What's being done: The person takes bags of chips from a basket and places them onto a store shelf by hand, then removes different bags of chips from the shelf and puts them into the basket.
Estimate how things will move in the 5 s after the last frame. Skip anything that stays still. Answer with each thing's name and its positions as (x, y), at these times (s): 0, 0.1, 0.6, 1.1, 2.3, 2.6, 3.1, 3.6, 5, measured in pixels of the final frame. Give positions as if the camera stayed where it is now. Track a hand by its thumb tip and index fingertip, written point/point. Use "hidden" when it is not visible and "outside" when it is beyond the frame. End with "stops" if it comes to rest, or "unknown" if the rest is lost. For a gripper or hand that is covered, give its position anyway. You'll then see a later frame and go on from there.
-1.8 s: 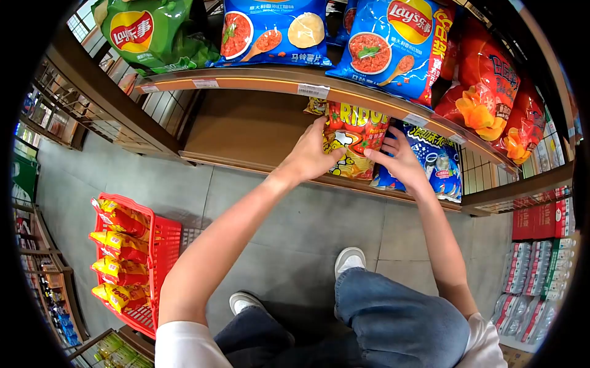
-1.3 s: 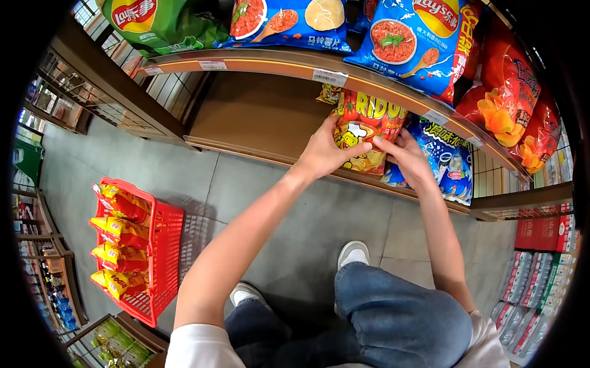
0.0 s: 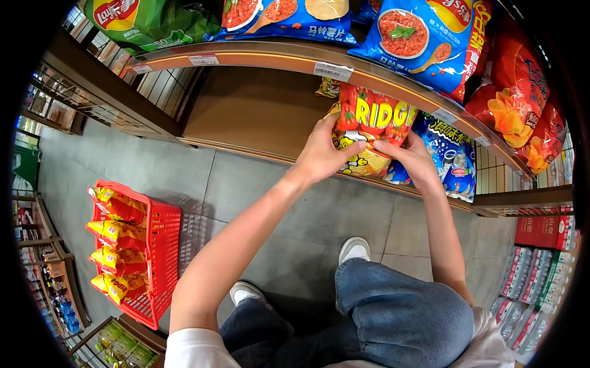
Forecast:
red and yellow Ridge chip bag: (371, 128) (370, 126) (364, 142) (317, 182) (91, 265) (109, 241) (122, 237) (128, 229) (132, 231)
left hand: (361, 144)/(344, 115) (361, 139)/(342, 115) (356, 151)/(339, 134) (303, 229)/(297, 195) (117, 283)/(100, 271) (129, 264)/(119, 256) (138, 255)/(128, 243) (134, 244)/(134, 237) (297, 180)/(274, 173)
right hand: (376, 142)/(381, 127) (377, 136)/(381, 124) (372, 151)/(373, 137) (329, 234)/(316, 203) (109, 266)/(91, 253) (129, 247)/(109, 234) (129, 232)/(124, 200) (131, 215)/(130, 199) (313, 175)/(308, 158)

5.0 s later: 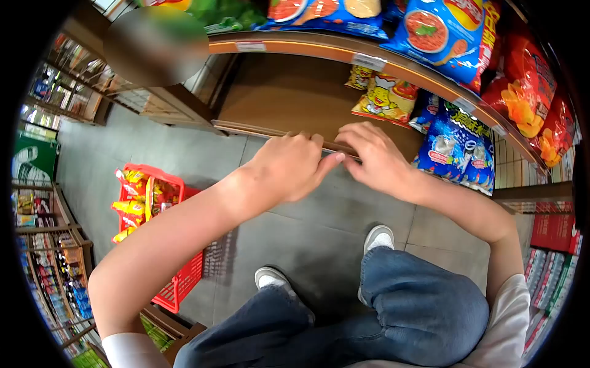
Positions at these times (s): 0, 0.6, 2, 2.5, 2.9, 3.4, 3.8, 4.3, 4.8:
red and yellow Ridge chip bag: (387, 98) (392, 98) (387, 114) (363, 136) (344, 156) (227, 204) (113, 282) (113, 305) (119, 301)
left hand: (335, 159)/(312, 153) (391, 116)/(367, 87) (373, 142)/(356, 109) (355, 201)/(349, 155) (338, 205)/(329, 170) (265, 232)/(255, 199) (158, 303)/(140, 273) (145, 312)/(139, 307) (148, 314)/(143, 309)
right hand: (346, 157)/(343, 141) (399, 105)/(416, 85) (393, 118)/(398, 108) (370, 173)/(372, 142) (355, 195)/(350, 159) (269, 230)/(255, 190) (149, 299)/(130, 262) (130, 307)/(119, 288) (138, 299)/(129, 290)

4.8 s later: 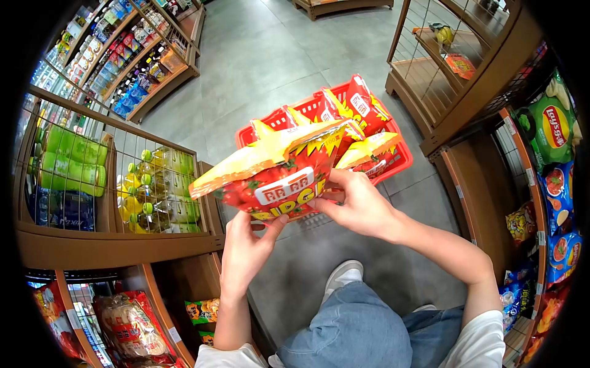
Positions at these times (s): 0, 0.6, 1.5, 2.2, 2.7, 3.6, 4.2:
red and yellow Ridge chip bag: (279, 175) (318, 163) (322, 167) (317, 180) (325, 181) stops
left hand: (284, 217)/(275, 204) (324, 192)/(316, 180) (316, 185)/(304, 175) (313, 196)/(304, 203) (324, 215)/(306, 218) (462, 195)/(457, 188) (486, 237)/(489, 225)
right hand: (314, 201)/(305, 180) (351, 183)/(352, 168) (342, 164)/(340, 131) (340, 180)/(338, 162) (376, 172)/(367, 153) (470, 215)/(474, 210) (503, 245)/(509, 236)

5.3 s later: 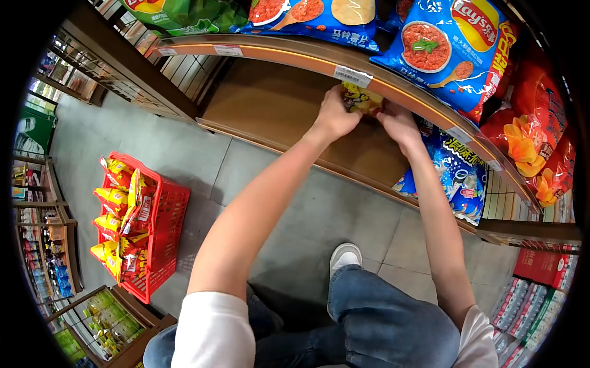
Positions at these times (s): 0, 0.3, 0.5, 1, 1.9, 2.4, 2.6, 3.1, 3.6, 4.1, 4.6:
red and yellow Ridge chip bag: (130, 257) (130, 257) (130, 257) (130, 257) (130, 257) (130, 257) (130, 257) (130, 257) (128, 267) (132, 253) (134, 240)
red and yellow Ridge chip bag: (362, 99) (348, 106) (342, 107) (314, 110) (110, 236) (84, 307) (90, 303) (106, 317) (134, 316) (137, 310) (123, 294)
left hand: (362, 111)/(347, 87) (336, 129)/(322, 104) (330, 133)/(316, 110) (309, 135)/(292, 123) (161, 283)/(132, 244) (125, 324)/(109, 307) (122, 316)/(109, 307) (118, 315)/(109, 302) (133, 311)/(122, 301) (141, 312)/(129, 303) (143, 301)/(132, 290)
right hand: (376, 111)/(376, 95) (357, 122)/(381, 110) (347, 116)/(371, 111) (324, 113)/(339, 130) (157, 271)/(139, 221) (113, 319)/(89, 289) (116, 316)/(92, 279) (133, 304)/(104, 286) (134, 262)/(112, 259) (125, 231)/(121, 232) (124, 215)/(121, 220)

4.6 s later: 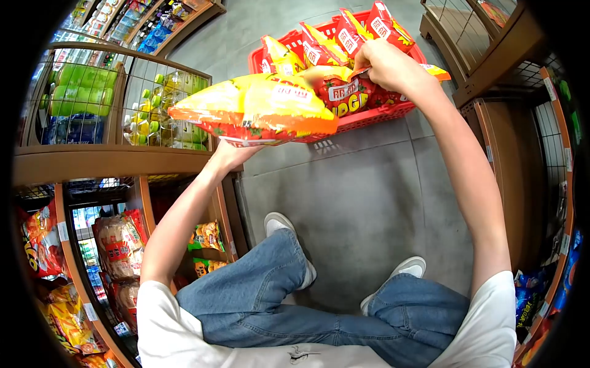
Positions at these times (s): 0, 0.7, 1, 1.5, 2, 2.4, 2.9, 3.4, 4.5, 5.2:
red and yellow Ridge chip bag: (347, 91) (351, 80) (350, 107) (350, 107) (350, 107) (347, 90) (351, 88) (352, 94) (345, 85) (345, 85)
red and yellow Ridge chip bag: (256, 110) (272, 89) (267, 91) (272, 96) (266, 105) (275, 92) (271, 90) (290, 94) (279, 107) (279, 103)
left hand: (271, 140)/(266, 116) (307, 132)/(297, 113) (299, 126)/(284, 101) (277, 104)/(255, 78) (277, 114)/(259, 93) (269, 96)/(255, 80) (265, 92)/(253, 79) (293, 104)/(279, 90) (285, 118)/(270, 89) (487, 118)/(498, 118)
right hand: (376, 69)/(361, 64) (370, 58)/(366, 41) (259, 81)/(240, 31) (288, 88)/(266, 59) (285, 100)/(265, 79) (326, 86)/(310, 45) (362, 81)/(351, 69) (317, 54)/(317, 50) (294, 112)/(280, 95) (524, 136)/(526, 130)

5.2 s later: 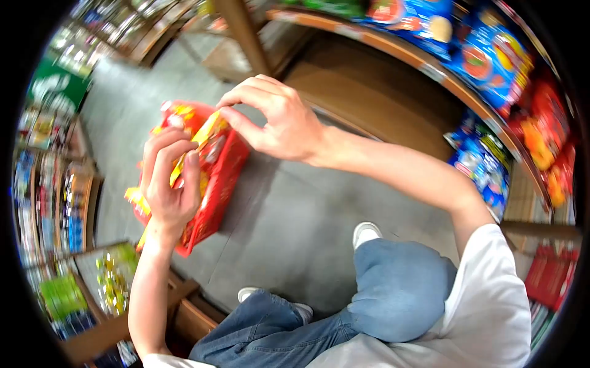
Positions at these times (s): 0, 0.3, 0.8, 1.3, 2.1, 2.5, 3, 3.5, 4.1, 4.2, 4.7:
blue Lonely God snack bag: (478, 170) (478, 170) (479, 160) (475, 163) (465, 153) (414, 143) (326, 130) (153, 121) (149, 137) (155, 137) (153, 143)
left hand: (191, 151)/(191, 145) (364, 143)/(366, 138) (465, 173)/(454, 147) (462, 170)/(453, 148) (454, 167)/(441, 145) (401, 180)/(379, 155) (308, 181)/(284, 149) (196, 151)/(171, 135) (166, 143)/(164, 143) (167, 142)/(166, 142) (168, 142)/(172, 148)
right hand: (228, 115)/(228, 108) (424, 131)/(427, 124) (482, 184)/(493, 184) (477, 175)/(486, 175) (469, 171)/(478, 169) (411, 180)/(426, 159) (338, 164)/(350, 133) (203, 110)/(208, 75) (171, 117)/(182, 92) (176, 115)/(187, 93) (170, 122)/(183, 101)

